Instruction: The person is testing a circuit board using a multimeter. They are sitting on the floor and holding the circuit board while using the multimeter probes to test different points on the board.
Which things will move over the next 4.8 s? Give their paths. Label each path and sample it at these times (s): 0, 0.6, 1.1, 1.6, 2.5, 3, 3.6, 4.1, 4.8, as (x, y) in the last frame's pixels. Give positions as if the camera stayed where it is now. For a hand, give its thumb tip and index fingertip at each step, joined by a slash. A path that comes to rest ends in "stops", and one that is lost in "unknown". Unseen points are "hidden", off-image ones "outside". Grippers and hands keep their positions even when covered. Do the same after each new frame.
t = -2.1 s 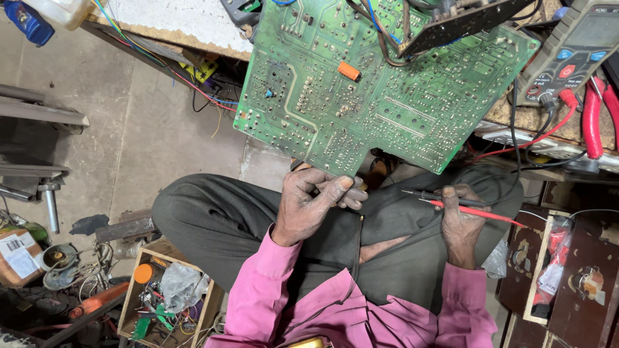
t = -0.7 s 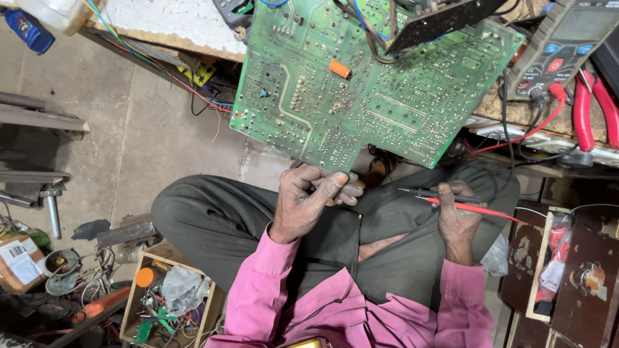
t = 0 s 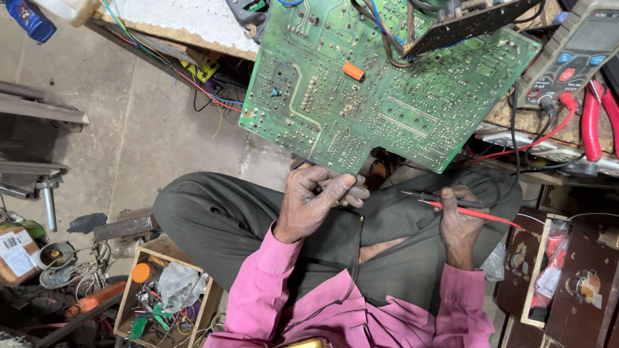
green circuit board: (375, 82) (377, 83) (375, 85) (372, 84) (364, 88) (353, 87) (359, 86) stops
red multimeter probe: (466, 210) (547, 194) (604, 207) (557, 189) (464, 154) (451, 154) stops
black multimeter probe: (443, 198) (502, 185) hidden hidden (408, 171) (398, 165) (397, 162) stops
right hand: (443, 184)/(440, 193) (542, 166)/(527, 159) outside/(617, 188) (567, 162)/(575, 152) (423, 144)/(431, 131) (408, 144)/(425, 127) (415, 141)/(429, 127) (411, 141)/(421, 122) (410, 142)/(422, 134)

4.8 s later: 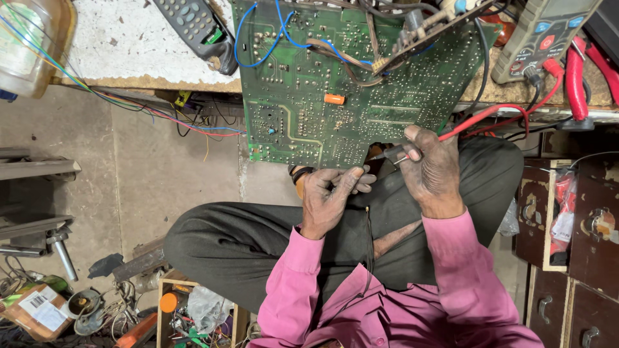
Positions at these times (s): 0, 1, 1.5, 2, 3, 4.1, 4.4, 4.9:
green circuit board: (351, 88) (350, 87) (354, 77) (339, 60) (350, 64) stops
red multimeter probe: (453, 132) (451, 130) (445, 125) (446, 123) (449, 202) (497, 126) (472, 130) (463, 134)
black multimeter probe: (399, 151) (395, 153) (392, 150) (401, 162) (420, 187) (389, 149) (400, 160) (398, 160)
left hand: (358, 172)/(364, 170) (359, 170)/(364, 170) (361, 162)/(367, 165) (332, 142)/(335, 149) (410, 214)/(402, 190) (406, 157)/(398, 156) (406, 152)/(392, 159) (407, 148)/(404, 143)
right hand: (411, 131)/(420, 121) (407, 130)/(416, 121) (414, 116)/(416, 108) (400, 108)/(422, 97) (469, 177)/(432, 190) (462, 103)/(479, 91) (435, 103)/(446, 102) (424, 105)/(435, 108)

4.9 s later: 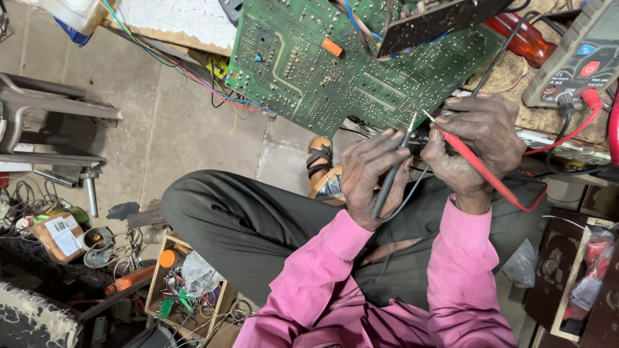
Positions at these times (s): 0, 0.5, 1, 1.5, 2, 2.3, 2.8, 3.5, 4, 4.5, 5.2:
red multimeter probe: (469, 157) (469, 152) (469, 152) (458, 154) (470, 152) (470, 151) (458, 157) (498, 183) (507, 199) (511, 220) (523, 218)
black multimeter probe: (393, 169) (393, 169) (393, 165) (377, 169) (386, 165) (387, 163) (378, 168) (376, 169) (401, 221) (388, 211) (388, 208)
left hand: (406, 159)/(402, 152) (408, 155)/(403, 142) (407, 151)/(402, 137) (395, 150)/(391, 134) (401, 150)/(398, 133) (404, 149)/(401, 131) (394, 150)/(391, 134) (391, 153)/(388, 140) (403, 201)/(406, 192) (387, 205)/(394, 194) (390, 204)/(394, 194)
right hand: (435, 118)/(444, 123) (435, 117)/(444, 121) (436, 117)/(444, 120) (428, 118)/(435, 122) (434, 117)/(443, 117) (436, 116)/(446, 115) (430, 122)/(437, 124) (470, 144)/(466, 141) (489, 159)/(496, 152) (512, 180)/(517, 176) (526, 173)/(530, 175)

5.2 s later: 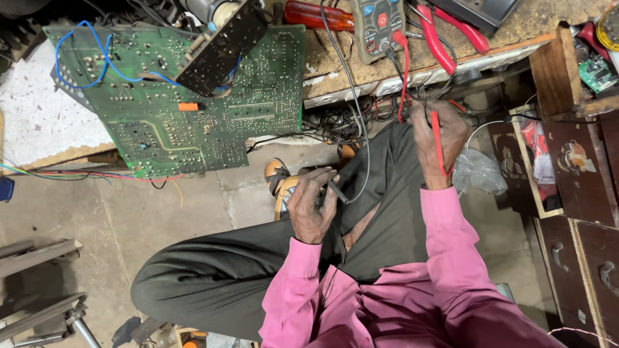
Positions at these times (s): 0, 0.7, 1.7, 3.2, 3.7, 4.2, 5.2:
red multimeter probe: (437, 135) (433, 134) (436, 126) hidden (493, 145) (469, 162) (453, 163)
black multimeter probe: (333, 187) (326, 188) (325, 192) (405, 92) hidden hidden hidden
left hand: (333, 182)/(330, 172) (325, 181)/(324, 171) (322, 181)/(318, 170) (379, 93)/(389, 53) unknown
right hand: (418, 101)/(422, 101) (416, 98)/(423, 98) (424, 89)/(429, 84) (596, 1)/(556, 19) (484, 128)/(460, 125) (444, 147)/(442, 134) (427, 148)/(420, 143)

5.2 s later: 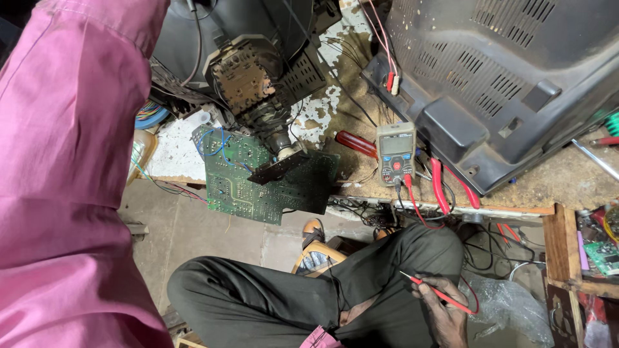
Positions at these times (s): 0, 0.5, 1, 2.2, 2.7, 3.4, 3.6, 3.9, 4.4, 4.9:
red multimeter probe: (437, 293) (438, 290) (467, 279) (434, 237) (412, 263) (447, 303) (361, 222) (361, 197) (357, 202) (350, 205)
right hand: (417, 270)/(415, 264) (425, 270)/(424, 264) (440, 254)/(460, 248) (414, 213)/(430, 214) (425, 263)/(433, 250) (411, 261)/(420, 255) (351, 206)/(362, 200) (346, 179)/(354, 173) (337, 181)/(345, 177) (331, 183)/(338, 178)

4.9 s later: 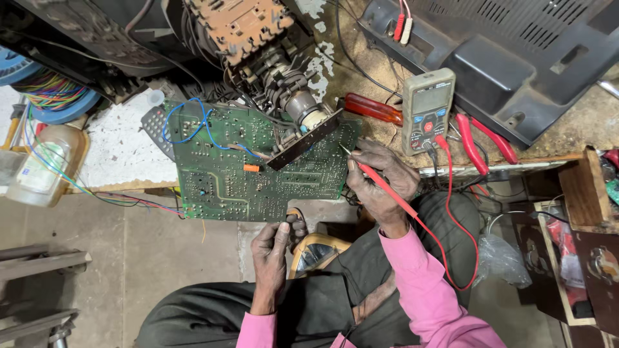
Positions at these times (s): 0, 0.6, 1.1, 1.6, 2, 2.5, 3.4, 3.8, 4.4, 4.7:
green circuit board: (263, 161) (265, 162) (262, 164) (279, 153) (278, 153) (282, 154) (264, 160) (263, 159) (263, 159) (267, 157)
red multimeter probe: (380, 182) (383, 183) (382, 184) (406, 200) (386, 213) (375, 217) (368, 219) (368, 219) (368, 218) (375, 220)
left hand: (286, 225)/(295, 219) (287, 226)/(295, 219) (287, 226)/(293, 222) (293, 226)/(302, 214) (321, 220)/(321, 204) (333, 206)/(330, 196) (320, 201)/(322, 195) (318, 201)/(321, 197) (318, 201)/(322, 197) (323, 198)/(327, 193)
right hand: (352, 159)/(361, 152) (353, 158)/(363, 152) (354, 159)/(363, 153) (376, 177)/(386, 170) (361, 191)/(365, 185) (348, 192)/(351, 191) (340, 192)/(343, 191) (339, 194)/(343, 190) (342, 195)/(344, 191) (346, 191)/(348, 194)

